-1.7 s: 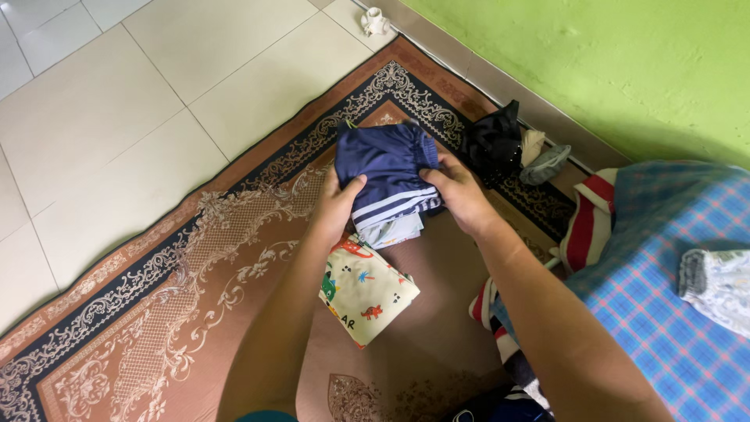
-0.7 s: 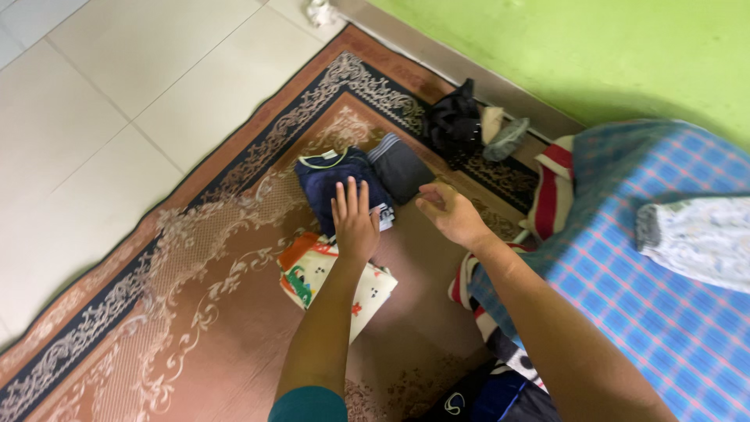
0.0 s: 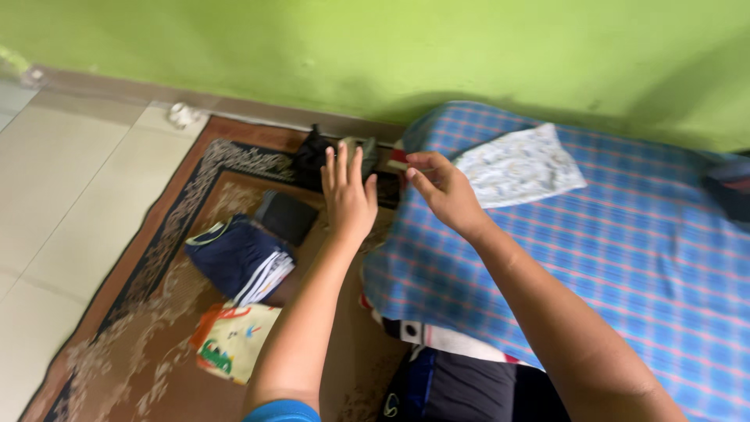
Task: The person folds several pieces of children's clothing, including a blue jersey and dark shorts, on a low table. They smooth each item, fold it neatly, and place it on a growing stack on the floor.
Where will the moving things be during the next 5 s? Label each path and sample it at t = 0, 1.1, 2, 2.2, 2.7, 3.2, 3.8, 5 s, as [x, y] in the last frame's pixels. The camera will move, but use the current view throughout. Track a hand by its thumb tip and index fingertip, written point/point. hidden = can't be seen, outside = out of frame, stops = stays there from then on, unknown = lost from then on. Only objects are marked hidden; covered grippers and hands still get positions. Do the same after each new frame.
dark grey shorts: hidden outside outside outside outside outside outside [650, 148]
dark grey Mbappé football jersey: hidden outside outside outside outside outside [490, 196] [503, 191]
left hand: [373, 176]/[357, 150] outside outside outside outside outside [507, 156]/[515, 125] [551, 153]/[547, 116]
right hand: [411, 173]/[411, 160] outside outside outside outside outside [720, 126]/[712, 124] [595, 163]/[605, 152]

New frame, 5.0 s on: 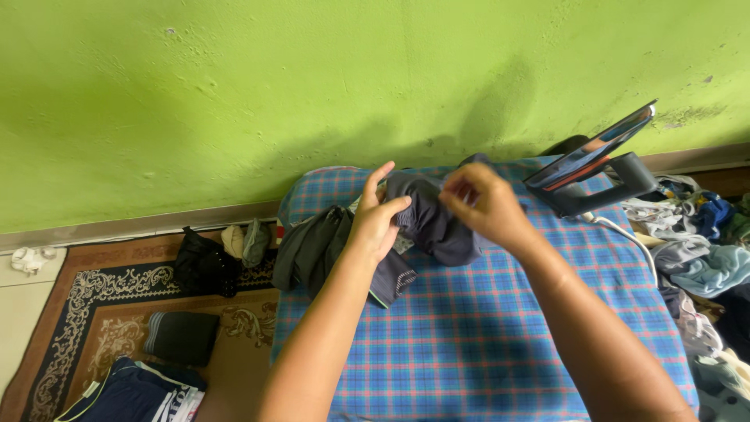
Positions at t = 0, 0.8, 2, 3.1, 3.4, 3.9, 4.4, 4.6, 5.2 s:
dark grey shorts: [436, 218] [550, 238] [599, 291] [651, 269] [576, 249] [455, 285] [448, 267] [447, 267] [499, 338]
left hand: [407, 200]/[394, 164] [467, 133]/[460, 128] [466, 159]/[443, 148] [438, 94]/[447, 80] [388, 150]/[392, 141] [332, 239]/[332, 222] [384, 261]/[380, 256] [385, 254]/[387, 249] [420, 228]/[426, 210]
right hand: [443, 201]/[449, 188] [498, 192]/[506, 145] [590, 127]/[588, 114] [629, 135]/[654, 121] [534, 251]/[546, 235] [444, 264]/[446, 255] [473, 220]/[481, 213] [491, 226]/[496, 210] [453, 224]/[423, 199]

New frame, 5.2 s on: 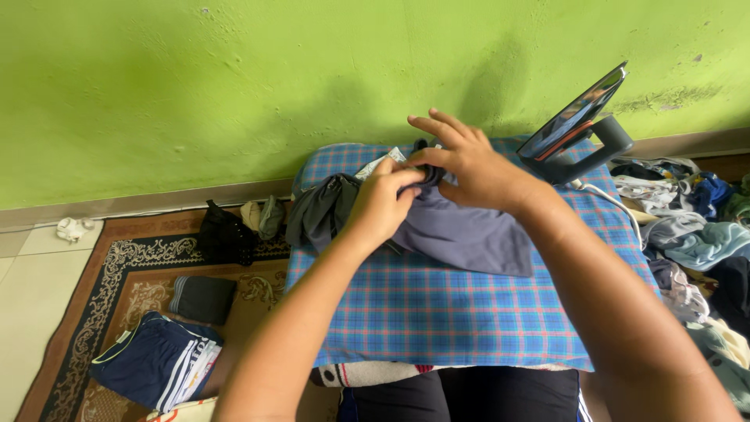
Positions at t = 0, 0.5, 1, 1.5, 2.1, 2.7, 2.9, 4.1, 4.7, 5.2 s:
dark grey shorts: [457, 225] [424, 183] [442, 174] [485, 144] [511, 160] [497, 173] [506, 202] [463, 229] [471, 232] [449, 238]
left hand: [417, 190]/[422, 174] [422, 96]/[402, 97] [455, 66]/[445, 77] [486, 95]/[500, 54] [469, 88]/[497, 43] [406, 141]/[401, 104] [403, 197]/[387, 170] [379, 249]/[362, 259] [459, 234]/[463, 205] [403, 211]/[413, 196]
right hand: [445, 185]/[417, 161] [436, 143]/[458, 125] [433, 138]/[448, 112] [523, 145]/[521, 135] [563, 164]/[522, 161] [584, 162]/[585, 162] [570, 138]/[582, 137] [543, 241]/[564, 251] [461, 233]/[457, 200] [474, 216]/[484, 188]

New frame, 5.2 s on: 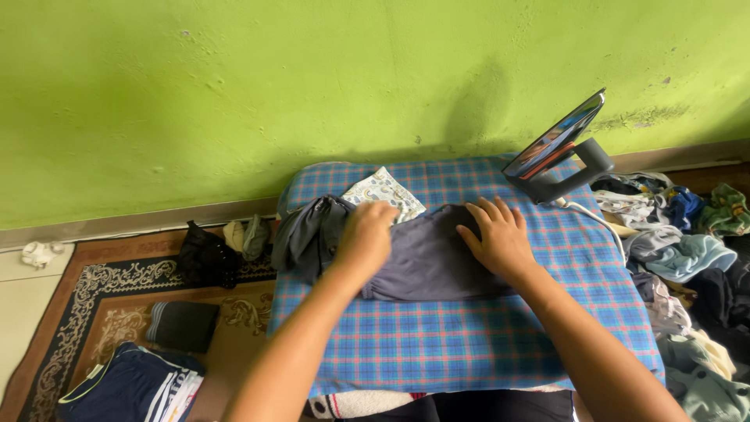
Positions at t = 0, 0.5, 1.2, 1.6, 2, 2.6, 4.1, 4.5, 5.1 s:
dark grey shorts: [436, 256] [459, 288] stops
dark grey Mbappé football jersey: [314, 238] [310, 240] [299, 211] [362, 147] [468, 154] [605, 183] [447, 241] stops
left hand: [389, 227]/[398, 212] [357, 216]/[369, 216] [295, 110]/[300, 115] outside [289, 24]/[309, 35] [406, 44]/[414, 44] [404, 214]/[404, 210] [428, 213]/[419, 204] [392, 172]/[393, 167]
right hand: [460, 230]/[469, 202] [397, 229]/[396, 213] [351, 216]/[354, 182] [430, 167]/[429, 158] [614, 71]/[592, 86] [656, 145]/[680, 127] [464, 262]/[462, 252] [466, 262]/[466, 256] [469, 262]/[468, 255]

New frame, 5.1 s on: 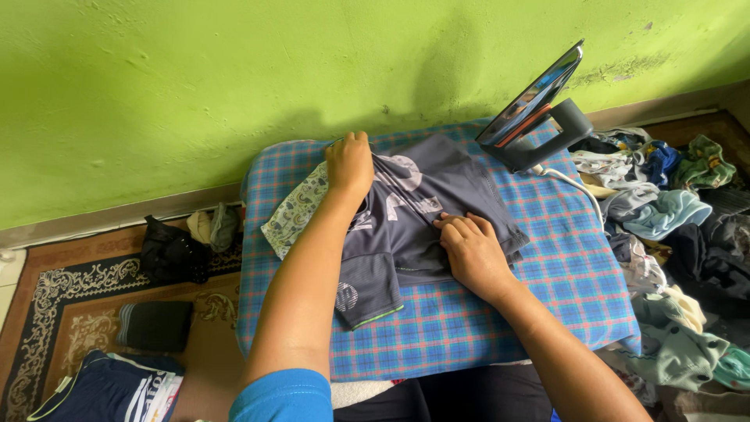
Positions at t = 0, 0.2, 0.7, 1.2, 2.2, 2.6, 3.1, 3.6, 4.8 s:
left hand: [360, 150]/[361, 144] [373, 158]/[370, 155] [426, 202]/[429, 193] [418, 201]/[420, 199] [323, 185]/[319, 170] [365, 198]/[358, 195] [349, 173]/[348, 170] [388, 176]/[381, 167] [359, 222]/[350, 217]
right hand: [443, 240]/[443, 233] [442, 241]/[442, 235] [446, 207]/[451, 195] [446, 212]/[449, 209] [448, 209]/[451, 195] [380, 211]/[388, 204] [389, 228]/[394, 222] [396, 197]/[404, 186] [444, 196]/[445, 187]

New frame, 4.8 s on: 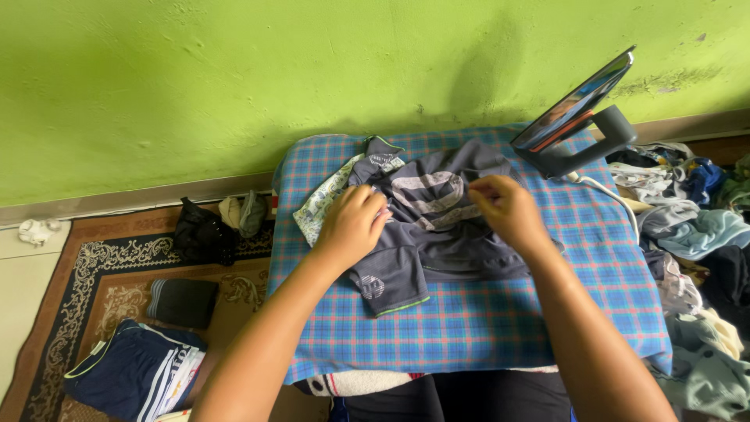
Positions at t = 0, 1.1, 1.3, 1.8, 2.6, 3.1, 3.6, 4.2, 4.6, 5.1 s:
dark grey Mbappé football jersey: [434, 217] [428, 197] [418, 162] [425, 160] [446, 216] [442, 228] [432, 221] stops
left hand: [388, 216]/[379, 210] [293, 199]/[296, 205] [263, 129]/[265, 134] [256, 51]/[265, 30] [348, 279]/[354, 278] [393, 242]/[394, 237] [397, 261]/[404, 241] [395, 265]/[404, 239] [345, 186]/[334, 179] [336, 165]/[335, 169]
right hand: [472, 196]/[474, 188] [590, 164]/[593, 167] [590, 120]/[585, 97] [605, 70]/[609, 55] [559, 248]/[561, 243] [389, 193]/[401, 190] [359, 182]/[374, 178] [357, 155]/[367, 153] [395, 166]/[400, 153] [406, 161]/[413, 156]

